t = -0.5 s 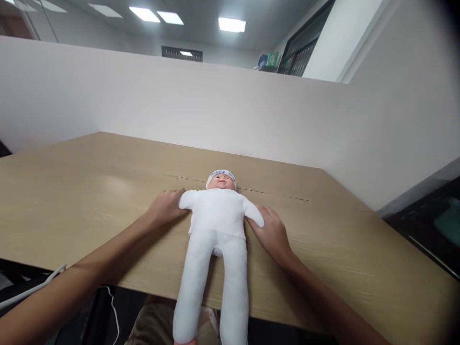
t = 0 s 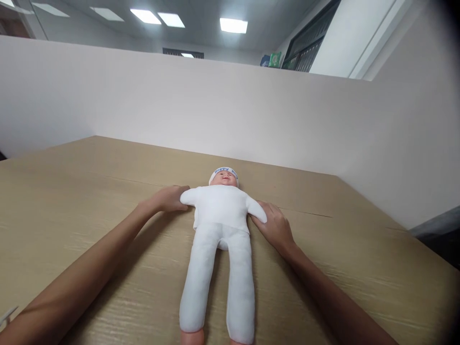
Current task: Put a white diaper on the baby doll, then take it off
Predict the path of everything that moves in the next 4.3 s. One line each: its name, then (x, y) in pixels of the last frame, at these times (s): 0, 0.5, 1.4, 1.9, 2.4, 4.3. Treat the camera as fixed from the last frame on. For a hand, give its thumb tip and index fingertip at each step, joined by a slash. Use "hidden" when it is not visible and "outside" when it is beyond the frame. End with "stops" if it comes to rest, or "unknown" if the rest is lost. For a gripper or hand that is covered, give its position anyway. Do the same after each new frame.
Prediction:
baby doll in white outfit: (221, 220) (225, 207) (223, 206) (223, 207) (223, 206) (221, 200)
left hand: (189, 205)/(187, 200) (184, 198)/(183, 187) (173, 191)/(169, 195) stops
right hand: (254, 213)/(254, 204) (267, 211)/(270, 201) (283, 215)/(283, 218) stops

